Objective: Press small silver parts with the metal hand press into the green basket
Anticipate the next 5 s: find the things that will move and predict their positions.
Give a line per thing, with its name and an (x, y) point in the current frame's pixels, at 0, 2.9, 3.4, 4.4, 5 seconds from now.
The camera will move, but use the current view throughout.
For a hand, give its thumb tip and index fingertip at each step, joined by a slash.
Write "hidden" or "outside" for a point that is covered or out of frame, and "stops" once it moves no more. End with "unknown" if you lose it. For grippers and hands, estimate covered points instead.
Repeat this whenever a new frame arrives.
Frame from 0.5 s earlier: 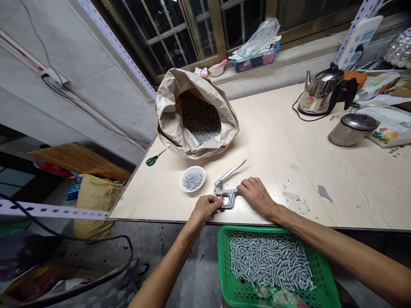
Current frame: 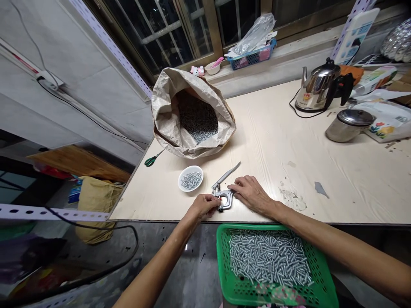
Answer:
left hand: (226, 200)/(218, 205) (211, 202)/(215, 202) (223, 198)/(221, 205) (229, 202)/(223, 206) (229, 207)/(225, 211)
right hand: (236, 192)/(230, 188) (231, 203)/(224, 190) (235, 194)/(232, 189) (237, 190)/(238, 193) (234, 183)/(228, 179)

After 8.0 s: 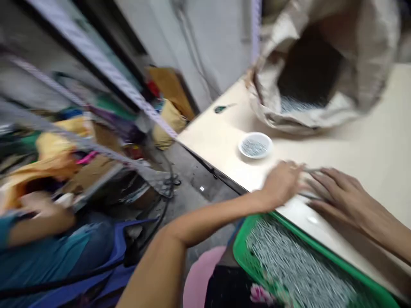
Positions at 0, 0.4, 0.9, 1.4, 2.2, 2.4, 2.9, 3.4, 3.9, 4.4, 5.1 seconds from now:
metal hand press: (307, 184) (293, 186) (295, 181) (292, 178) (292, 179) (289, 176) (292, 180) (291, 180) (294, 179) (292, 181) (292, 186)
small silver part: hidden hidden hidden hidden hidden hidden (279, 168) (276, 177) (279, 180) (279, 184) (282, 192)
left hand: (308, 189)/(303, 175) (282, 189)/(272, 192) (272, 183)/(267, 189) (258, 161)/(259, 161) (258, 145)/(257, 148) (258, 143)/(256, 147) (277, 168)/(276, 169) (279, 177)/(275, 178) (285, 181)/(277, 182) (286, 187)/(274, 187) (290, 194)/(274, 194)
right hand: (310, 203)/(307, 185) (311, 194)/(302, 185) (314, 187)/(308, 187) (316, 188)/(307, 185) (314, 186)/(307, 185) (314, 187)/(306, 185) (311, 186)/(304, 183) (315, 187)/(306, 188) (318, 185)/(312, 189) (316, 185)/(310, 190) (316, 190)/(309, 193)

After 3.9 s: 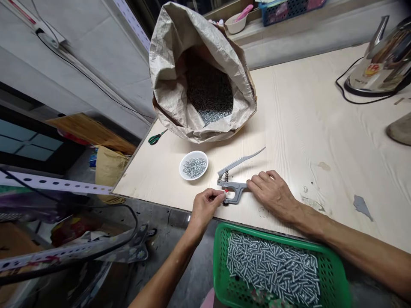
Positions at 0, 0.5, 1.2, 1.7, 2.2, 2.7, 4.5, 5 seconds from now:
metal hand press: (236, 187) (236, 189) (237, 194) (240, 198) (243, 199) (243, 198) (237, 185) (239, 190)
small silver part: (225, 194) (226, 199) (230, 205) (233, 210) (236, 210) (235, 211) (228, 193) hidden
left hand: (228, 194)/(225, 196) (231, 199)/(224, 202) (236, 205)/(225, 210) (238, 210)/(228, 215) (242, 211)/(232, 216) (240, 209)/(233, 215) (232, 192)/(227, 199) (207, 193)/(209, 192)
right hand: (253, 184)/(253, 188) (253, 184)/(252, 190) (255, 188)/(253, 193) (255, 195)/(251, 199) (259, 201)/(255, 200) (264, 202)/(258, 177) (249, 186)/(249, 188) (249, 187)/(250, 190)

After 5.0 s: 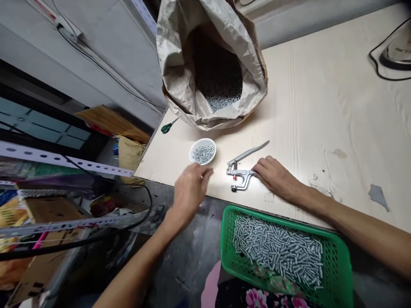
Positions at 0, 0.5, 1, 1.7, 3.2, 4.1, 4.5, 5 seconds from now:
metal hand press: (244, 174) (242, 175) (241, 173) (240, 170) (243, 174) (252, 183) (254, 184) (258, 187)
small silver part: hidden hidden hidden (219, 157) (234, 183) (240, 190) (242, 193) (243, 193)
left hand: (213, 175)/(215, 174) (206, 159)/(207, 155) (205, 156)/(205, 156) (219, 158)/(219, 158) (240, 182)/(233, 188) unknown

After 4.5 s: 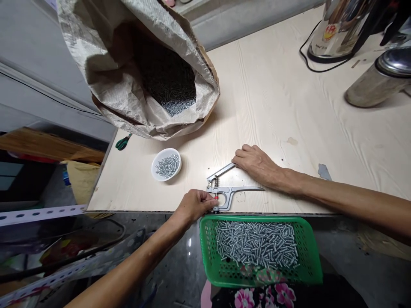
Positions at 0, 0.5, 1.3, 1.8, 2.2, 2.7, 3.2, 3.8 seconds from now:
metal hand press: (226, 191) (230, 193) (224, 180) (218, 171) (203, 185) (208, 181) stops
small silver part: (216, 203) (218, 203) hidden hidden hidden (200, 191) (189, 195) hidden
left hand: (222, 201)/(213, 208) (222, 200)/(214, 208) (230, 187)/(224, 175) (221, 174)/(218, 175) (196, 183)/(195, 181) (200, 189)/(197, 194) (188, 201)/(193, 195) (170, 158)/(175, 159)
right hand: (236, 162)/(238, 167) (244, 196)/(241, 175) (233, 182)/(219, 165) (217, 173)/(225, 171) (217, 185)/(207, 172) (216, 180)/(218, 179) (218, 178)/(219, 178) (217, 177)/(218, 178)

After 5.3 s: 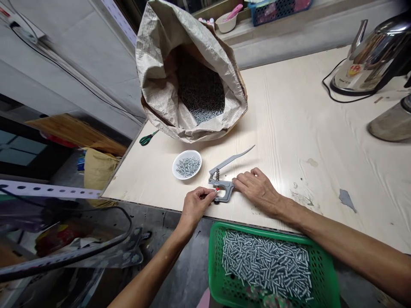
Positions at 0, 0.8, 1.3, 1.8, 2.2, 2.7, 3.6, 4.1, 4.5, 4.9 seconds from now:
metal hand press: (225, 185) (225, 194) (226, 195) (239, 187) (236, 192) (226, 191) stops
small silver part: (216, 192) (217, 206) (218, 207) (217, 205) (217, 204) (216, 202) hidden hidden hidden hidden
small silver part: hidden hidden hidden hidden hidden hidden hidden (186, 163) (213, 192) (217, 198)
left hand: (218, 191)/(216, 194) (224, 206)/(214, 210) (221, 205)/(212, 213) (240, 193)/(237, 183) (233, 187)/(231, 175) (220, 199)/(211, 206) (191, 169)/(191, 170) (186, 166)/(190, 165) (216, 193)/(213, 192) (222, 197)/(217, 198)
right hand: (239, 182)/(235, 187) (235, 195)/(235, 187) (244, 195)/(239, 175) (248, 190)/(246, 183) (247, 196)/(241, 179) (235, 191)/(236, 191) (236, 186)/(236, 187) (236, 186)/(236, 187) (238, 186)/(238, 188) (240, 188)/(239, 190)

